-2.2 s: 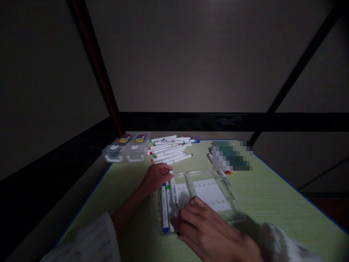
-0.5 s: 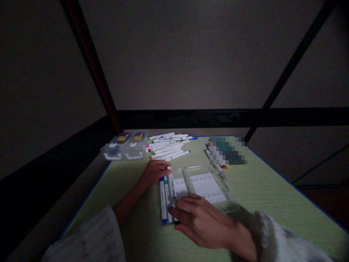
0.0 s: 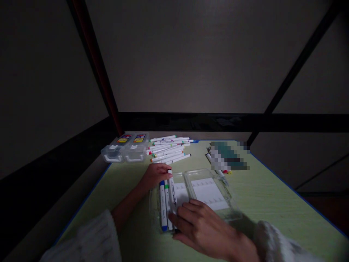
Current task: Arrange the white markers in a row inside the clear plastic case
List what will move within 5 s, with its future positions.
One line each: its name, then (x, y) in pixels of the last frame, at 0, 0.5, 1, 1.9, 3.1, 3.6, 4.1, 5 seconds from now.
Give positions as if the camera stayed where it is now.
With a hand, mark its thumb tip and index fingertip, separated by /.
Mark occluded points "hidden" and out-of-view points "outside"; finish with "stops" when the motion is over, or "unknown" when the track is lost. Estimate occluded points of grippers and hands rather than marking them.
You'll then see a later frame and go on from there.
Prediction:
thick white marker with black logo: (173, 194) (174, 193) (174, 191) (183, 179) (196, 179) (187, 166) (188, 169) (200, 163)
left hand: (172, 177)/(172, 170) (172, 175)/(172, 169) (171, 171)/(170, 166) (165, 161)/(161, 162) (180, 197)/(181, 182) (183, 193)/(174, 181) (187, 198)/(176, 185) (169, 177)/(172, 177)
right hand: (173, 238)/(170, 221) (173, 239)/(173, 222) (178, 231)/(174, 213) (199, 197)/(190, 184) (207, 180)/(217, 166) (187, 202)/(179, 184) (185, 204)/(177, 182) (201, 182)/(195, 180)

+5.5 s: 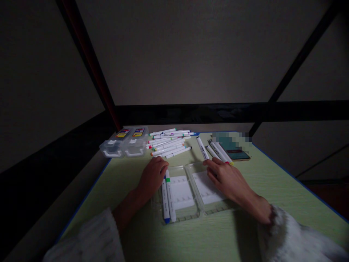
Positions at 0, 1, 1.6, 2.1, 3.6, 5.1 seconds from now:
clear plastic case: (194, 189) (191, 183) stops
thick white marker with black logo: (204, 154) (215, 154) (215, 156) (216, 156) (220, 160) (220, 160)
white marker with black cap: (179, 152) (179, 152) (179, 152) (179, 152) (179, 152) (174, 157)
left hand: (167, 167)/(170, 169) (161, 164)/(162, 169) (161, 164)/(162, 169) (161, 164)/(162, 169) (172, 168)/(173, 159) (161, 161)/(160, 163)
right hand: (211, 170)/(207, 170) (224, 163)/(217, 154) (226, 164)/(221, 157) (225, 164)/(222, 158) (202, 184)/(198, 185) (199, 186)/(197, 188)

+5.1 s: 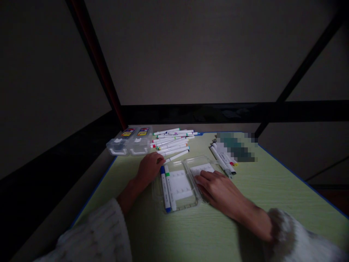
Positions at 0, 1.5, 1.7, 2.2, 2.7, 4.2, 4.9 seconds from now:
white marker with black cap: (177, 156) (177, 158) (177, 157) (176, 158) (175, 156) (193, 160) (194, 157)
left hand: (164, 160)/(163, 161) (162, 163)/(162, 162) (162, 162)/(162, 163) (161, 162)/(161, 163) (159, 159)/(161, 160) (176, 164)/(177, 163) (175, 161)/(174, 161)
right hand: (201, 185)/(199, 187) (198, 188)/(193, 188) (198, 188)/(194, 189) (198, 188)/(195, 189) (198, 187)/(195, 190) (204, 177)/(202, 154) (211, 165)/(212, 152)

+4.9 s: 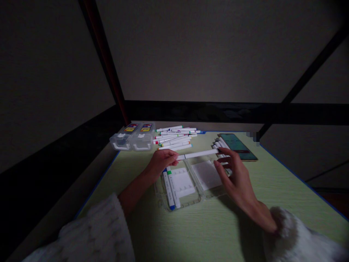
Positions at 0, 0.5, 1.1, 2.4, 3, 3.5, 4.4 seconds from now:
white marker with black cap: (198, 154) (197, 157) (191, 164) (181, 177) (179, 180) (178, 183) (177, 184)
left hand: (179, 157)/(178, 157) (178, 156)/(178, 156) (174, 149)/(174, 151) (176, 156)/(174, 157) (174, 158)/(174, 160) (174, 160)/(174, 161) (174, 163)/(173, 165)
right hand: (216, 162)/(218, 150) (219, 162)/(217, 158) (211, 179)/(207, 181) (194, 200)/(189, 202) (187, 204)/(185, 204) (185, 208)/(180, 199) (185, 209)/(180, 202)

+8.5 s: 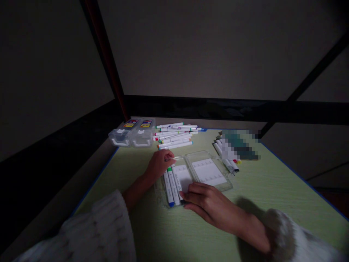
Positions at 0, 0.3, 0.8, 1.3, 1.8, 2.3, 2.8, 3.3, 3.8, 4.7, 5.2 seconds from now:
clear plastic case: (195, 178) (195, 178) (195, 178) (195, 178) (195, 178) (195, 178) (195, 178) (196, 177) (195, 170) stops
white marker with light blue ends: (176, 146) (176, 146) (176, 146) (176, 146) (177, 147) (176, 148) (178, 150) (178, 150) (177, 143) (187, 149) (193, 155)
left hand: (174, 162)/(174, 160) (174, 161)/(173, 159) (174, 161)/(172, 158) (169, 151)/(170, 145) (166, 152)/(169, 149) (166, 153)/(167, 152) (166, 154)/(167, 153) (167, 151)/(168, 151) (167, 145)/(167, 144) (172, 151)/(174, 150) (175, 155)/(178, 153)
right hand: (185, 207)/(178, 200) (185, 207)/(178, 199) (185, 208)/(180, 199) (186, 207)/(180, 200) (185, 208)/(180, 200) (186, 207)/(179, 200) (186, 207)/(180, 201) (185, 204)/(179, 196) (187, 194)/(181, 187) (213, 165)/(208, 153) (216, 158)/(211, 153)

